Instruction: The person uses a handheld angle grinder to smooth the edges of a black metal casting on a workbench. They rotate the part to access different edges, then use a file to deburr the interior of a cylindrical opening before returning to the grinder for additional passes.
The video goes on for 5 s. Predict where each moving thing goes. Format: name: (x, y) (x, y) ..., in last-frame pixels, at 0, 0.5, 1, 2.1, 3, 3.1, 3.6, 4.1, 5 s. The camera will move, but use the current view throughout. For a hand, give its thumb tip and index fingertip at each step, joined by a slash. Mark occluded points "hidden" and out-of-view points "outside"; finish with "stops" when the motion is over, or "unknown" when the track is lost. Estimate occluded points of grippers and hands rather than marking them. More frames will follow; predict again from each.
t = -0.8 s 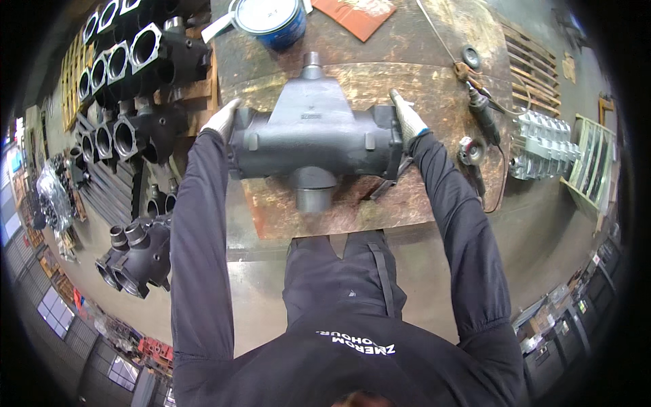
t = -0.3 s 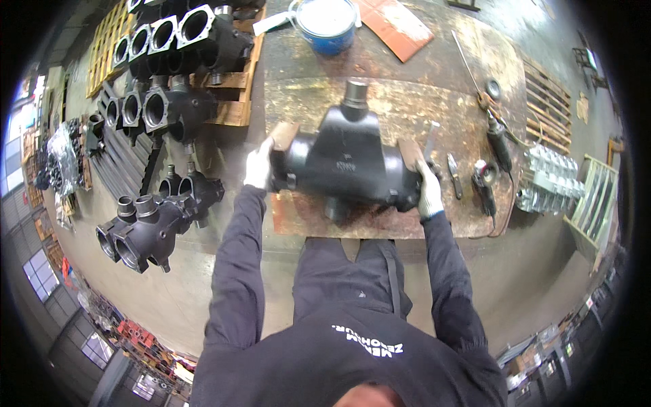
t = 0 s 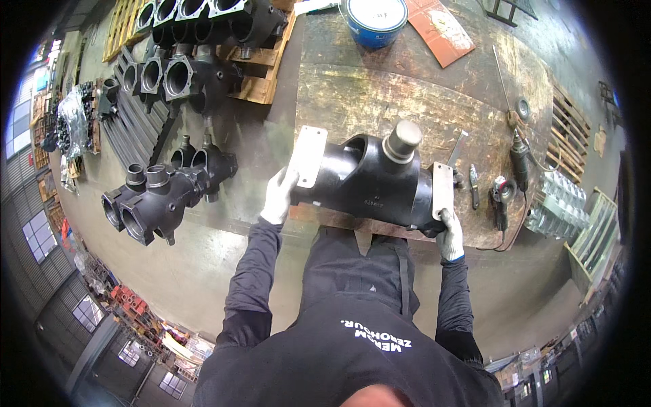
black metal casting with flanged ends: (372, 183) (366, 220) (369, 209) (381, 165) stops
angle grinder with red wheel: (501, 200) (501, 200) (501, 200) hidden (492, 190) (489, 189) (489, 229) (488, 244) (454, 231)
left hand: (296, 173)/(299, 167) (290, 222)/(288, 212) (271, 183)/(284, 180) (300, 200)/(292, 188) (349, 249)/(342, 242) (368, 258)/(360, 249) (447, 280)/(439, 251) (464, 296)/(460, 265) (447, 275)/(447, 251)
right hand: (444, 211)/(438, 207) (441, 228)/(430, 224) (460, 207)/(447, 204) (486, 162)/(488, 161) (486, 212)/(505, 207) (484, 207)/(500, 199) (479, 253)/(476, 237) (469, 258)/(513, 248) (442, 234)/(475, 227)

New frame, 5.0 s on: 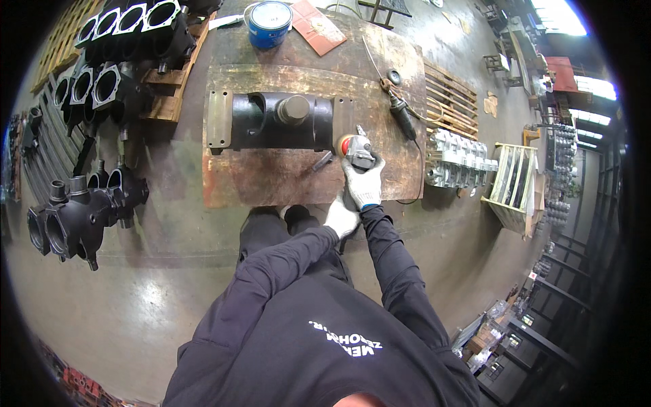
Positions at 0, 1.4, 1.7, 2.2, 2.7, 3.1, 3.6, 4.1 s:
angle grinder with red wheel: (356, 163) (362, 115) (359, 115) (353, 138) (346, 145) (344, 145) (351, 155) (360, 151)
left hand: (366, 204)/(358, 187) (372, 154)/(366, 141) (374, 151)/(366, 139) (365, 179)/(357, 167) (358, 184)/(350, 175) (358, 191)/(347, 180) (359, 202)/(348, 189) (361, 193)/(353, 184)
right hand: (345, 160)/(372, 151) (348, 112)/(376, 104) (344, 113)/(373, 102) (341, 139)/(367, 125) (333, 144)/(361, 130) (332, 146)/(361, 133) (338, 152)/(366, 143) (348, 148)/(376, 142)

